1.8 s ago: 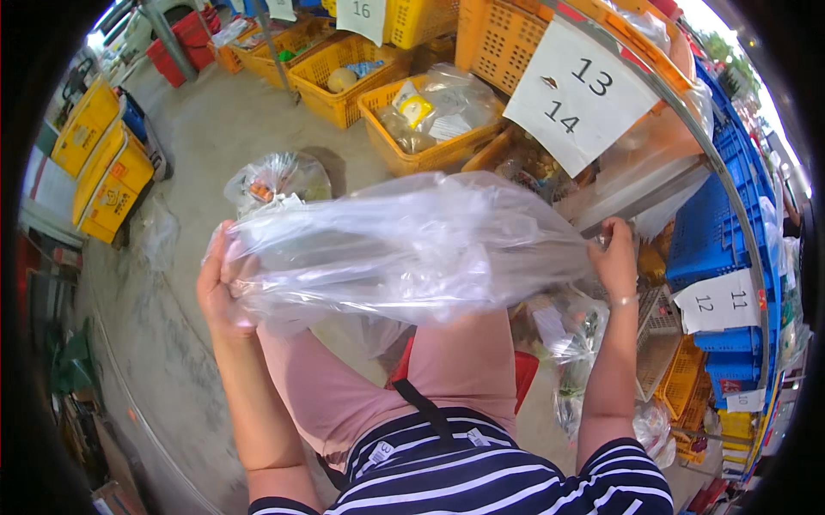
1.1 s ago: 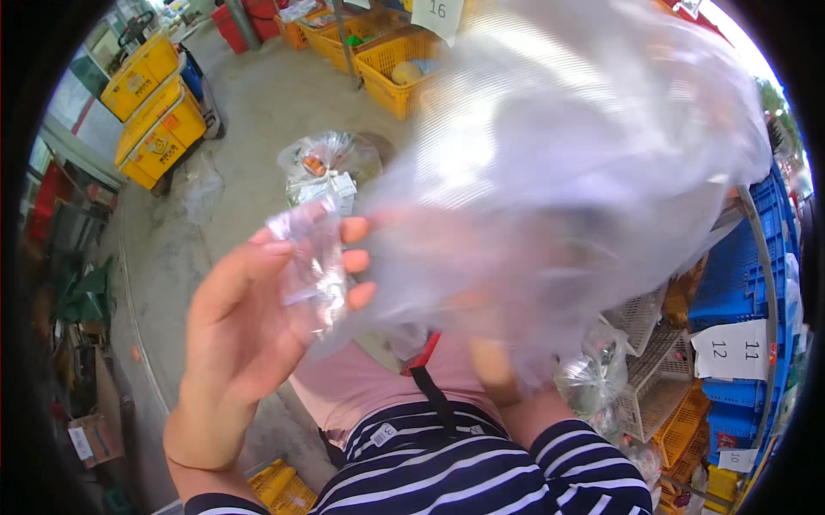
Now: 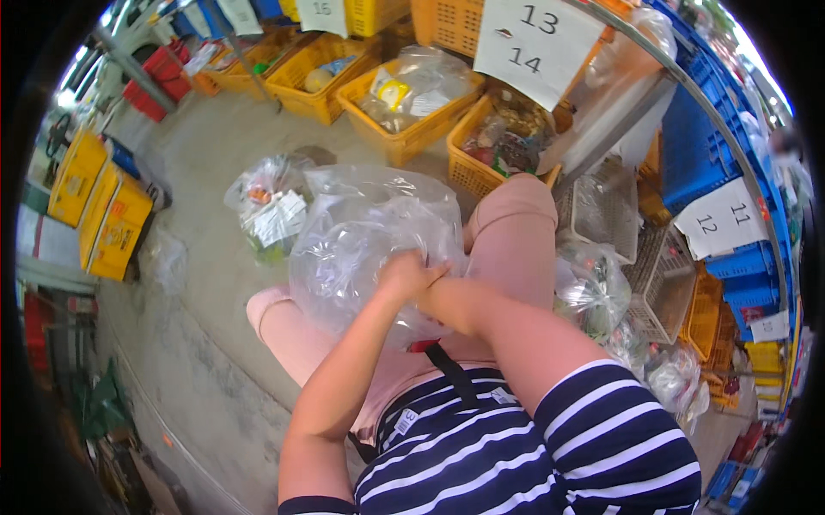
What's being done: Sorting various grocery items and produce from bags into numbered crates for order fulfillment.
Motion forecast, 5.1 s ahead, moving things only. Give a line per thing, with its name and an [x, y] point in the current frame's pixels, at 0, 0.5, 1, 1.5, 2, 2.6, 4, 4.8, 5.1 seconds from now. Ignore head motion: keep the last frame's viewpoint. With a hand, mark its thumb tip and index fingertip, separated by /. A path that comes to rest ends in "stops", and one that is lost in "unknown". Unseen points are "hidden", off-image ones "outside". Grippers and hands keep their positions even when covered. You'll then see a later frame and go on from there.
large clear plastic bag: [374, 245] [385, 236] [408, 198] [399, 193] [368, 193] [373, 194] [382, 168] [364, 188] [374, 187]
yellow plastic crate: [505, 144] [505, 144] [494, 132] [468, 141] [441, 144] stops
green and white printed packet: [513, 152] [513, 152] [513, 152] [478, 174] [484, 190] [491, 175] [418, 235] stops
small clear bag of produce: hidden hidden [496, 149] [496, 149] [496, 149] [496, 149] [544, 175] [420, 225] hidden
left hand: [430, 259]/[415, 252] [321, 185]/[330, 178] [389, 195]/[391, 199] [366, 177]/[369, 173] [346, 164]/[350, 171] [362, 170]/[368, 179] [325, 144]/[346, 142] [318, 157]/[334, 153] [345, 160]/[367, 169]

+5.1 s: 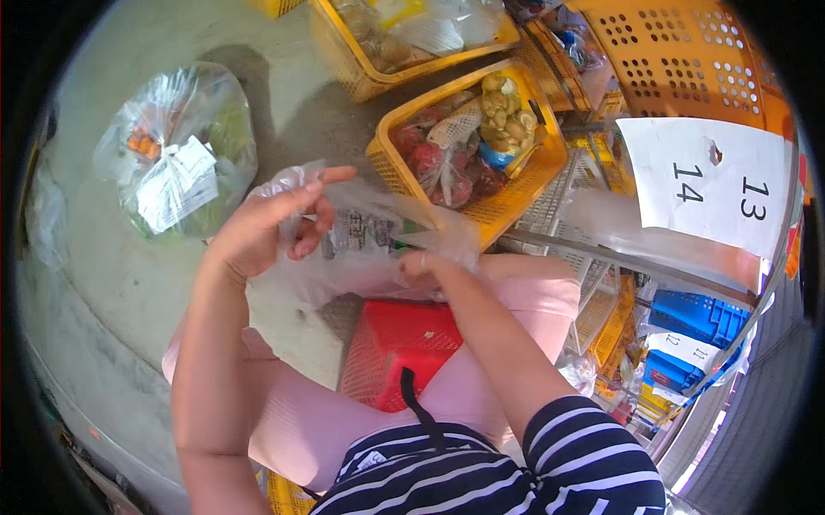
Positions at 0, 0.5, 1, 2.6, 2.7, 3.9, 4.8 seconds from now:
large clear plastic bag: [367, 242] [355, 221] [325, 242] [371, 195] [314, 243] [347, 220] [372, 178]
clear bag of red fruit: [433, 165] [429, 161] [448, 209] [304, 212] stops
small clear bag of brown food: hidden hidden hidden [475, 157] [449, 154] [377, 236] [377, 236]
small bottle with white cap: hidden hidden hidden [461, 162] [461, 162] [433, 200] hidden
dark brown packaged item: hidden hidden hidden hidden [448, 192] [448, 192] [466, 177]
left hand: [319, 181]/[344, 172] [254, 151]/[272, 156] [306, 202]/[319, 201] [298, 140]/[316, 128] [246, 159]/[261, 149] [264, 157]/[282, 148] [294, 115]/[313, 119]
right hand: [394, 224]/[382, 229] [441, 180]/[454, 174] [502, 231]/[491, 216] [487, 138]/[492, 125] [492, 157]/[485, 153] [424, 199]/[422, 205] [476, 179]/[489, 176]

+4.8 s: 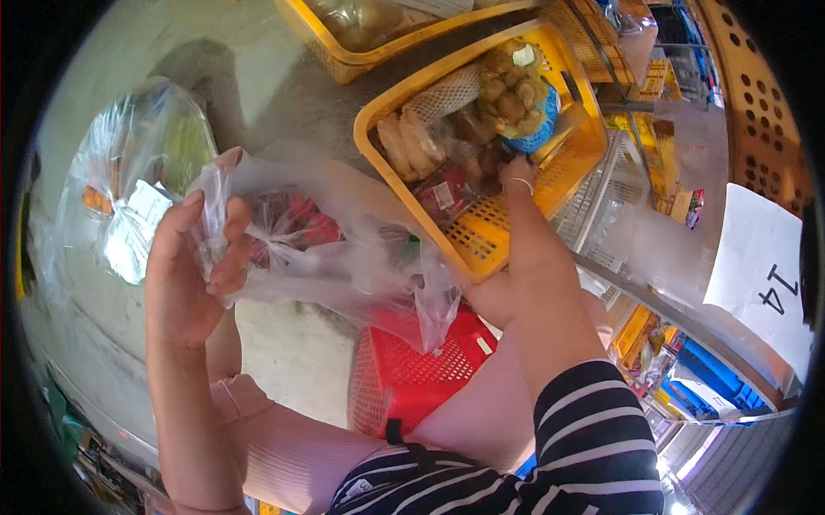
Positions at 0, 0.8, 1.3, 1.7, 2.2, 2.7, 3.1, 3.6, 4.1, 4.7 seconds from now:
large clear plastic bag: [329, 245] [302, 300] [323, 266] [285, 277] [277, 307] [291, 292] [284, 302] [327, 305] [342, 240] [318, 275]
dark brown packaged item: [490, 165] [281, 281] stops
long root vegetable in white foam net: [442, 97] [442, 97] [442, 97] [456, 95] [321, 262] [320, 233] stops
bag of small potatoes: [512, 90] [512, 90] [512, 90] [512, 90] [512, 90] [451, 96] [447, 118] [377, 270] [393, 271] [393, 271]
blue bag of netted fruit: [538, 124] [538, 124] [538, 124] [538, 124] [538, 124] [538, 124] [538, 124] [538, 124] [529, 114] [480, 172]
left hand: [188, 192]/[236, 164] [130, 247]/[212, 214] [162, 230]/[214, 206] [162, 221]/[214, 193] [131, 246]/[181, 209] [166, 250]/[210, 215] [166, 257]/[213, 232] [156, 210]/[216, 184] [160, 223]/[207, 196] [173, 213]/[215, 177]
right hand: [502, 164]/[517, 160] [343, 308]/[317, 282] [440, 135]/[439, 136] [476, 85]/[452, 85] [378, 261]/[388, 229] [461, 111]/[477, 107] [475, 109]/[468, 110] [427, 266]/[428, 238] [542, 110]/[578, 107] [520, 176]/[526, 166]

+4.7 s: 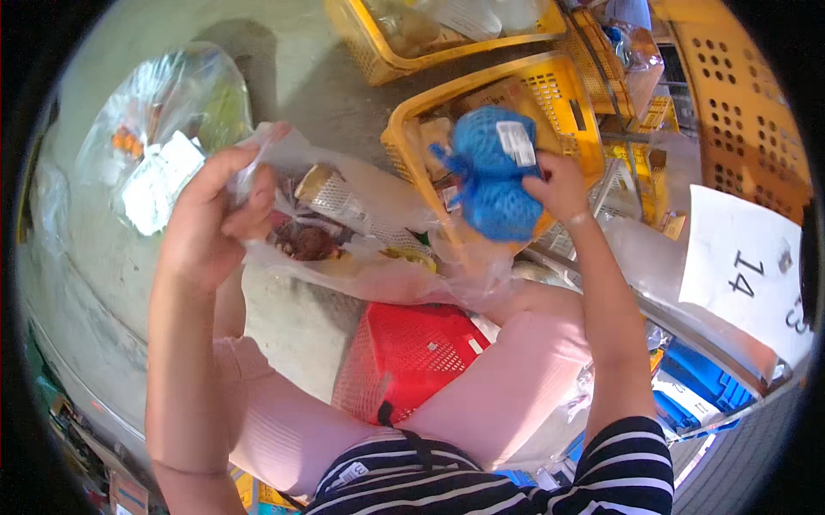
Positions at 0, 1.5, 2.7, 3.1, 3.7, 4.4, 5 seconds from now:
large clear plastic bag: [361, 229] [358, 236] [349, 217] [367, 208] [317, 281] [385, 217] [364, 220]
blue bag of netted fruit: [494, 174] [303, 263] stops
red package with white label: [449, 196] [465, 202] [403, 233] stops
bag of white mushrooms: [432, 139] [432, 139] [432, 139] [431, 145] [283, 272] [362, 181] [362, 181]
bag of colorful cherry tomatoes: hidden [524, 150] [524, 150] [524, 150] [524, 150] [543, 146] [520, 166]
left hand: [245, 147]/[281, 132] [271, 159]/[296, 153] [269, 153]/[289, 140] [274, 152]/[297, 145] [198, 171]/[219, 187] [275, 157]/[302, 151] [263, 161]/[289, 160]
right hand: [524, 183]/[530, 176] [466, 205]/[475, 181] [456, 170]/[460, 163] [444, 153]/[457, 155] [315, 285]/[318, 272] [522, 147]/[526, 157] [534, 165]/[539, 173]

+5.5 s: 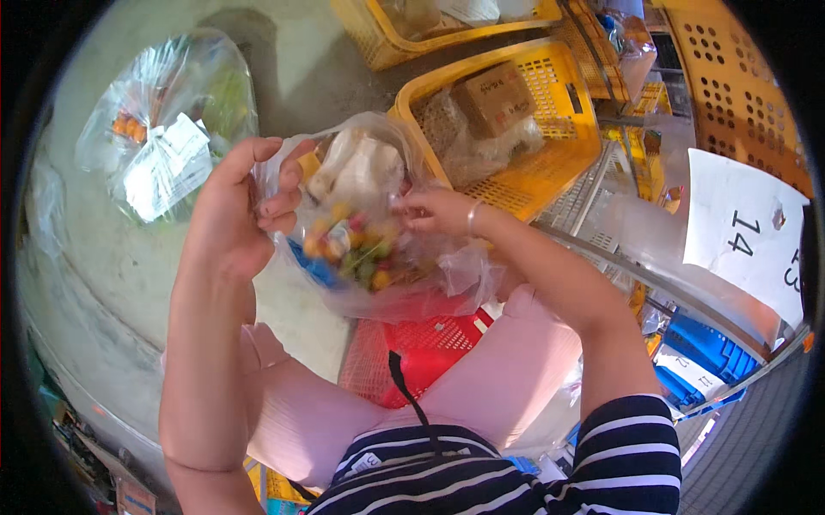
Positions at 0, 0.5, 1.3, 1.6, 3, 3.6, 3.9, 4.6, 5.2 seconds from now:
large clear plastic bag: [367, 225] [388, 168] [403, 212] [393, 222] [363, 229] [412, 197] [378, 160] [369, 173] [390, 176]
small brown cardboard box: [494, 99] [494, 99] [511, 98] [494, 89] [303, 231] stops
left hand: [272, 146]/[308, 148] [284, 129]/[308, 133] [306, 122]/[334, 127] [315, 123]/[341, 124] [269, 144]/[287, 144] [376, 203]/[392, 185] [367, 163]/[379, 158] [451, 215]/[457, 201] [444, 235]/[447, 234]
right hand: [420, 222]/[409, 203] [499, 118]/[494, 134] [514, 132]/[509, 136] [511, 118]/[518, 117] [473, 243]/[476, 226] [542, 200]/[537, 213] [457, 183]/[444, 188] [428, 189]/[429, 183] [437, 220]/[442, 200]

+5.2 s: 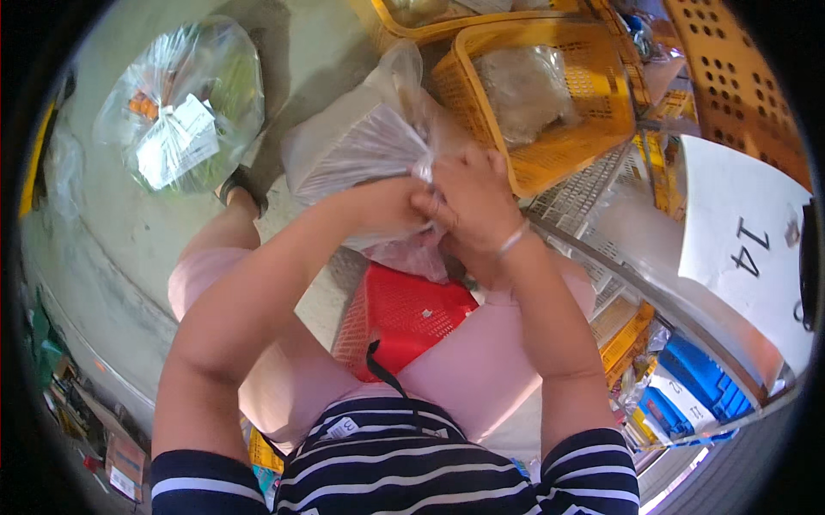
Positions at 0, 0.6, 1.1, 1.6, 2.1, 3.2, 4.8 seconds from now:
large clear plastic bag: [371, 154] [390, 157] [368, 149] [358, 158] [375, 171] [391, 175] [475, 50]
tied bag of vegetables with paper label: [181, 107] [181, 107] [181, 107] [181, 107] [181, 107] [181, 107] [336, 308]
left hand: [423, 216]/[428, 216] [359, 118]/[367, 122] [376, 161]/[391, 156] [394, 169]/[402, 163] [362, 146]/[368, 143] [354, 94]/[361, 96] [528, 431]/[532, 472]
right hand: [411, 200]/[422, 180] [429, 208]/[427, 184] [405, 180]/[398, 141] [410, 170]/[400, 147] [401, 178]/[401, 171] [495, 144]/[485, 148] [525, 321]/[491, 319]

